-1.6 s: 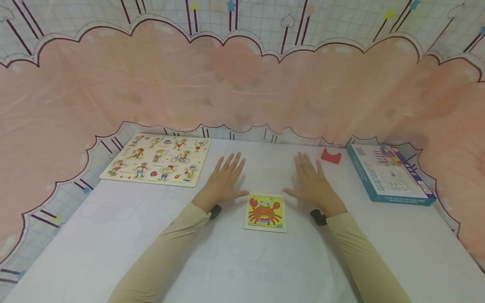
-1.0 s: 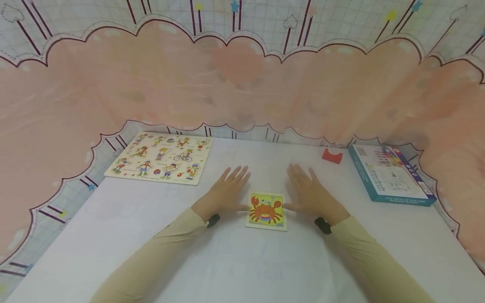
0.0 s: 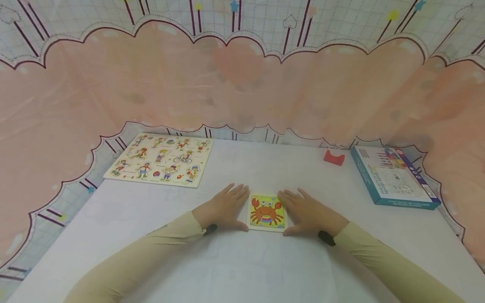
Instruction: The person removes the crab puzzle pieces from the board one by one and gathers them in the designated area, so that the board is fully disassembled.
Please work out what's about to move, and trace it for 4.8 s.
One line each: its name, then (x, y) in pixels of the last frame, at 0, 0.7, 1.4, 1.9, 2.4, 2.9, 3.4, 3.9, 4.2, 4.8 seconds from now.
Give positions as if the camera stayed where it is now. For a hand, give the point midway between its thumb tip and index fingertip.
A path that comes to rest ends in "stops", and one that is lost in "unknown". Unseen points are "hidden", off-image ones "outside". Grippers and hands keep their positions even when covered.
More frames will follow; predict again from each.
right hand: (274, 215) (273, 212) (255, 197) (252, 198) stops

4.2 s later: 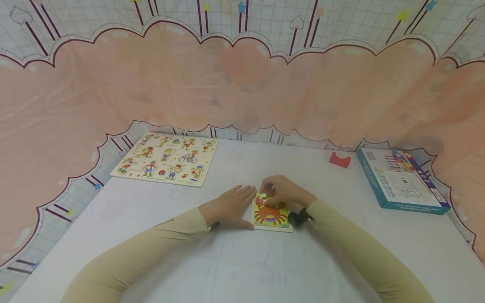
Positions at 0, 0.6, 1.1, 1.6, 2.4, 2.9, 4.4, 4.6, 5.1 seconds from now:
puzzle piece with red crab claw: (260, 200) (260, 201) (261, 201) (266, 191) (282, 160) (282, 162) (277, 164) stops
right hand: (257, 200) (256, 200) (257, 200) (261, 191) (278, 160) (280, 163) (277, 164) (275, 169) (266, 195)

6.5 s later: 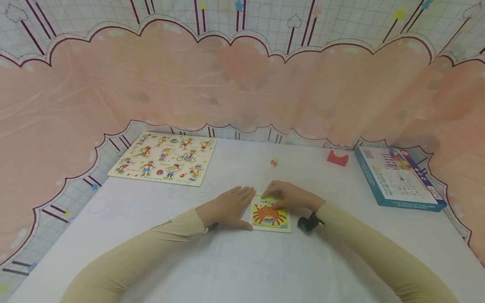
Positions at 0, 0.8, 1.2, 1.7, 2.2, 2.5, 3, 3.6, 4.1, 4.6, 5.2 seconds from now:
yellow puzzle piece with crab eyes: (268, 202) (269, 202) (269, 201) (269, 201) (268, 201) (269, 201) (269, 201) (269, 201) (270, 201) (273, 196) (286, 167)
right hand: (260, 204) (261, 204) (263, 202) (265, 202) (265, 202) (266, 202) (266, 201) (265, 202) (266, 202) (268, 197) (283, 169)

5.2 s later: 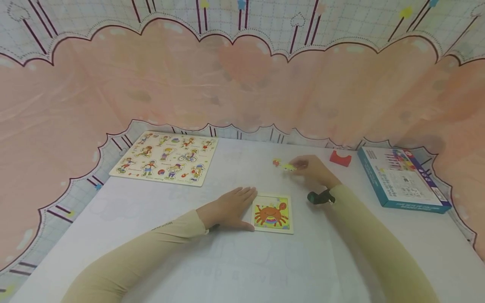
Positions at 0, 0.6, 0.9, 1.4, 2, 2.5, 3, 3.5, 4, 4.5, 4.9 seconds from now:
yellow puzzle piece with crab eyes: (288, 167) (291, 162) (290, 162) (287, 162) (279, 161) (287, 163) stops
right hand: (285, 169) (289, 163) (288, 163) (278, 163) (269, 162) (283, 164) (283, 163) (281, 163) (285, 164) (276, 195) (274, 208)

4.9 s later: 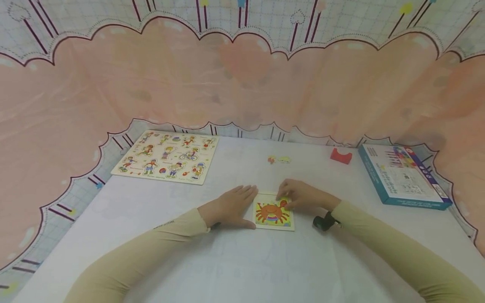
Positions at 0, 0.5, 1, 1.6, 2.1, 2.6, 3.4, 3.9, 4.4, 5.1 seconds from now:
puzzle piece with red crab claw: (283, 202) (284, 202) (284, 202) (283, 201) (284, 200) (294, 184) (300, 161) stops
right hand: (275, 205) (276, 206) (274, 204) (277, 200) (279, 199) (289, 183) (295, 160) stops

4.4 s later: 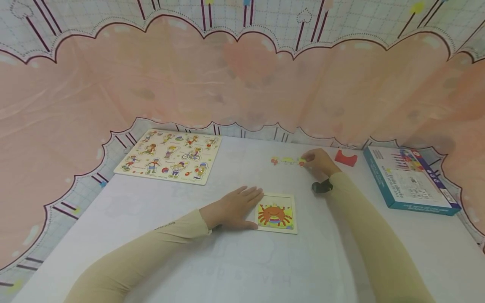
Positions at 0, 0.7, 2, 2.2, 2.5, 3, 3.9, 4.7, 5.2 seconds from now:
puzzle piece with crab legs: (264, 213) (264, 213) (264, 212) (264, 212) (264, 211) (264, 211) (264, 211) (265, 210) (270, 200)
right hand: (297, 162) (295, 162) (260, 211) (260, 211) (260, 212) (260, 211) (261, 211) (261, 210) (266, 201)

